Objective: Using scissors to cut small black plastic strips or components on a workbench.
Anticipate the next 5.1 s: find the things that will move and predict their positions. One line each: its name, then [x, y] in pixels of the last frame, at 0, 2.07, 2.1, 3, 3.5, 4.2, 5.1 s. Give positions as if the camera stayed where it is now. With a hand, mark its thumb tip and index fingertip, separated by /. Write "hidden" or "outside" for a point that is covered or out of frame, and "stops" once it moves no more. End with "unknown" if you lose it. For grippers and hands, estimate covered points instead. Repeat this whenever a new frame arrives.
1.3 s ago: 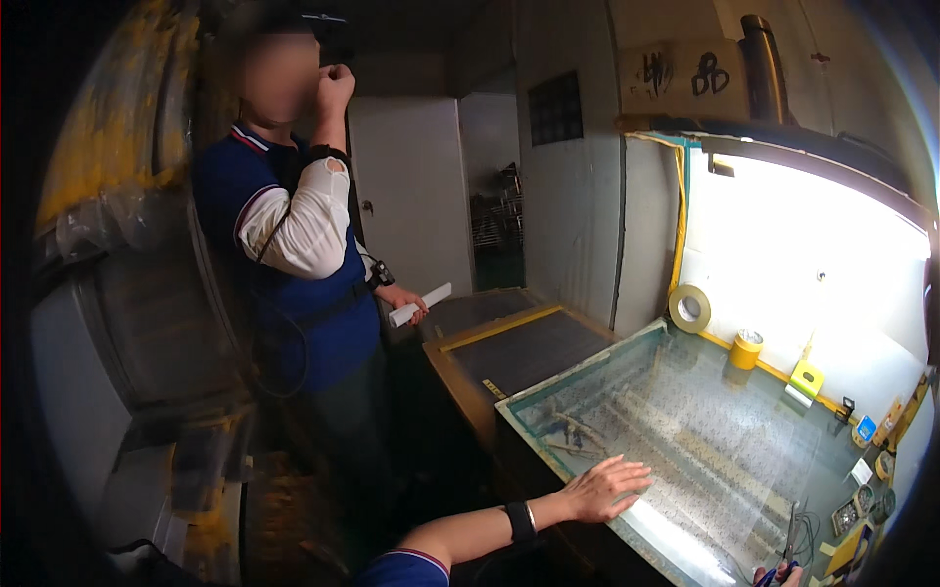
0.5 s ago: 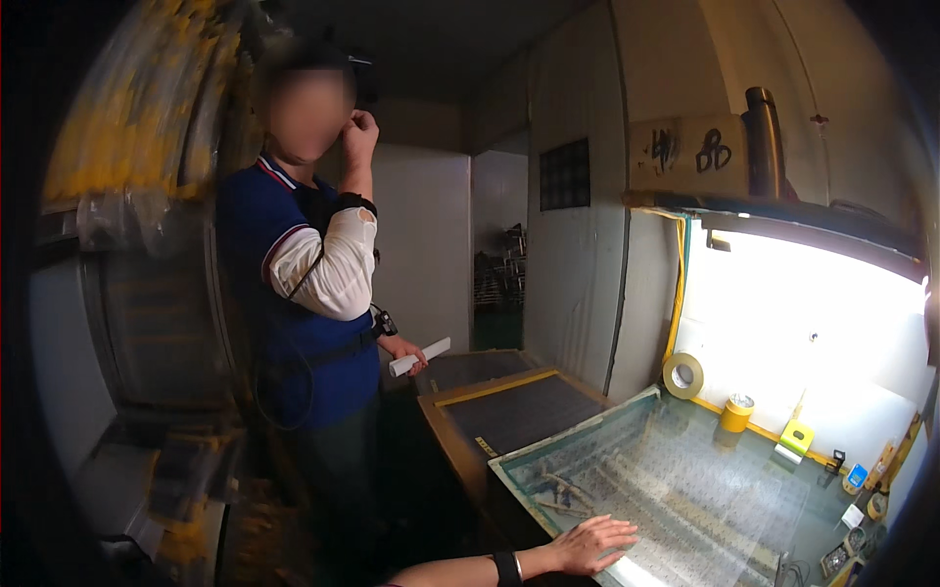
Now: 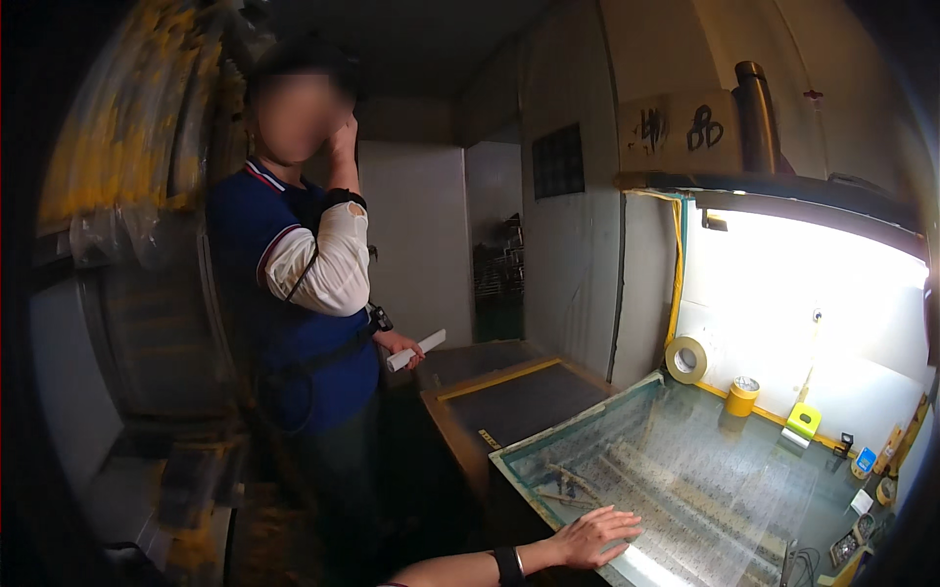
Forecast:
clear plastic sheet with black printed marks: [690, 506] [686, 565] [685, 565] [677, 563] [679, 567] [673, 572] [659, 582]
left hand: [623, 546]/[639, 528] outside outside outside outside outside outside

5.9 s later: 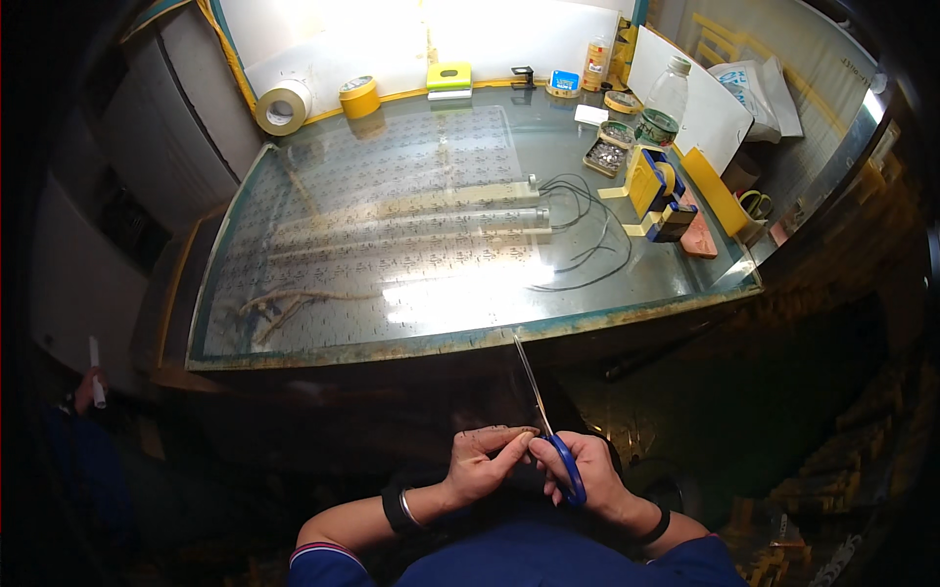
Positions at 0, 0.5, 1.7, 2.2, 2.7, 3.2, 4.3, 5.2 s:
blue-handled scissors: [546, 423] [547, 416] [550, 411] [565, 428] [554, 434] [552, 431] [538, 432] [542, 431]
clear plastic sheet with black printed marks: [388, 343] [387, 352] [392, 362] [375, 326] [367, 325] [366, 327] [372, 328] [376, 334]
left hand: [526, 439]/[534, 434] [529, 449]/[538, 444] [535, 458]/[543, 451] [490, 393]/[504, 392] [474, 380]/[485, 389] [485, 381]/[492, 389] [499, 391]/[505, 398] [511, 406]/[517, 416]
right hand: [535, 445]/[532, 464] [539, 438]/[535, 461] [539, 431]/[541, 459] [554, 449]/[566, 467] [550, 460]/[560, 474] [550, 459]/[558, 477] [524, 458]/[554, 469] [528, 453]/[553, 467]

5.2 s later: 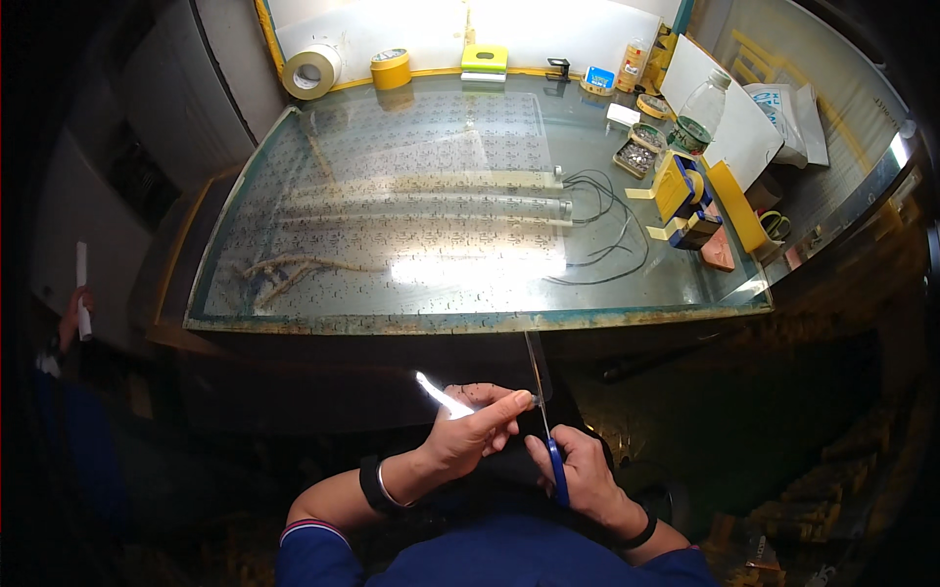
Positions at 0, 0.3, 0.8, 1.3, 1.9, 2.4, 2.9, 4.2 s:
blue-handled scissors: [546, 424] [549, 418] [551, 411] [554, 407] [558, 400] [559, 396] [555, 394] [529, 242]
clear plastic sheet with black printed marks: [389, 308] [391, 313] [392, 325] [395, 333] [400, 340] [400, 344] [397, 343] [366, 238]
left hand: [521, 395]/[525, 406] [528, 404]/[533, 414] [535, 415]/[539, 430] [540, 427]/[545, 440] [546, 438]/[549, 453] [548, 443]/[550, 459] [546, 442]/[548, 458] [282, 388]/[322, 403]
right hand: [531, 445]/[553, 462] [532, 440]/[555, 454] [538, 441]/[555, 447] [539, 439]/[556, 443] [536, 423]/[559, 438] [537, 413]/[558, 434] [535, 410]/[554, 432] [520, 280]/[539, 257]

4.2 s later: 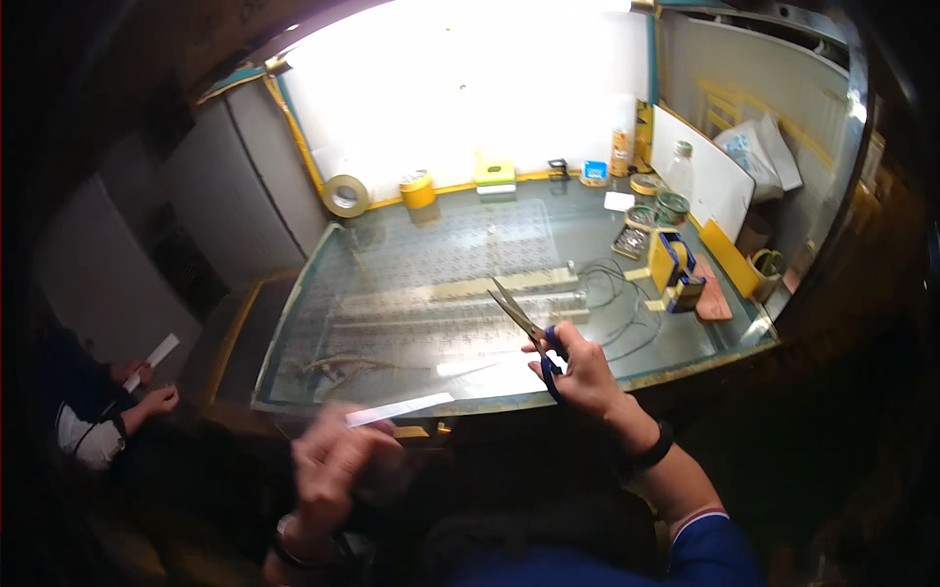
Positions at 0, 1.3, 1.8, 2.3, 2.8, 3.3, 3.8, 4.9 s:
blue-handled scissors: [536, 336] [594, 452] [575, 474] [573, 471] [572, 479] [570, 475] [564, 470] [566, 468]
clear plastic sheet with black printed marks: [411, 345] [423, 376] [434, 372] [436, 371] [439, 372] [440, 375] [432, 383] [433, 413]
left hand: [358, 440]/[384, 454] [521, 445]/[532, 451] [535, 432]/[544, 432] [538, 431]/[546, 427] [547, 433]/[555, 429] [545, 439]/[554, 435] [543, 453]/[551, 446] [549, 486]/[557, 479]
right hand: [532, 367]/[545, 347] [580, 467]/[573, 477] [598, 478]/[562, 522] [593, 473]/[564, 519] [564, 492]/[564, 519] [558, 492]/[563, 513] [555, 491]/[559, 510] [554, 489]/[554, 505]

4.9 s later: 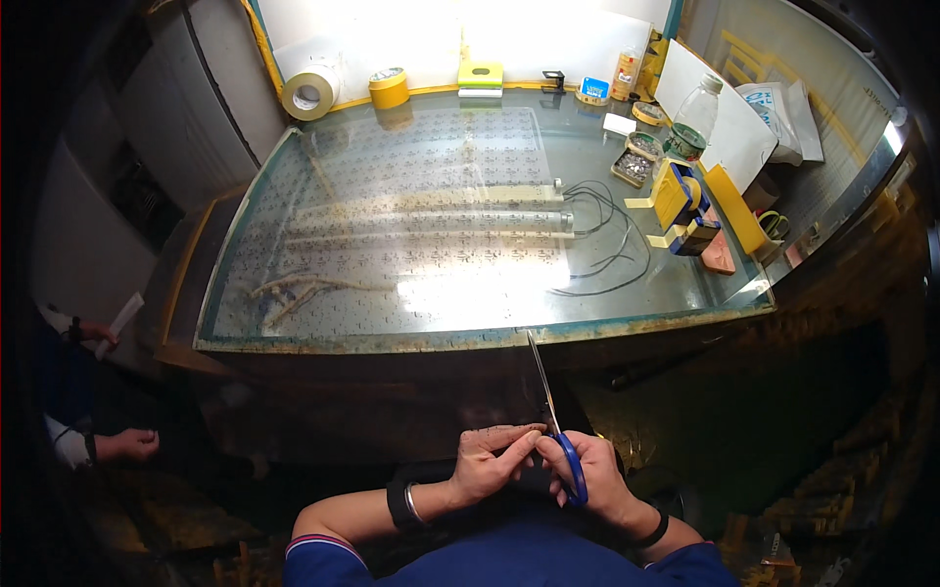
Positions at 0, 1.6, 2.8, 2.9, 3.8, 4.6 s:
blue-handled scissors: [555, 420] [568, 402] [558, 427] [557, 427] stops
clear plastic sheet with black printed marks: [399, 343] [402, 360] [386, 315] [387, 315] [393, 317] [395, 328]
left hand: [533, 437]/[540, 429] [539, 461]/[550, 451] [499, 382]/[507, 392] [500, 382]/[508, 391] [519, 392]/[527, 398] [525, 402]/[532, 410]
right hand: [541, 446]/[538, 462] [552, 422]/[555, 455] [564, 451]/[569, 476] [563, 451]/[569, 476] [535, 455]/[564, 467] [536, 448]/[563, 462]

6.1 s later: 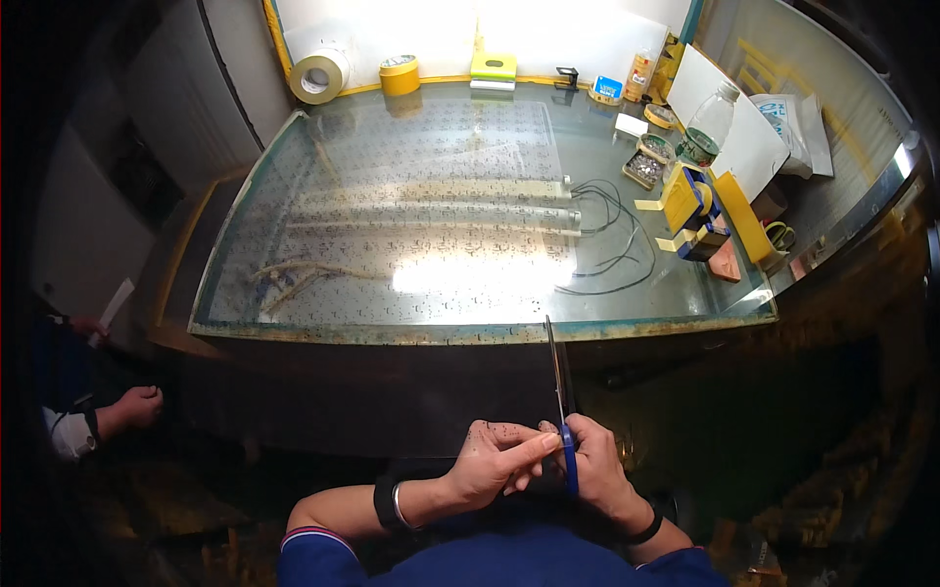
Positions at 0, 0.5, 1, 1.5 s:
blue-handled scissors: [561, 408] [562, 399] [562, 386] [558, 383]
right hand: [545, 438]/[565, 445] [543, 424]/[565, 440] [542, 406]/[562, 425] [538, 401]/[558, 424]

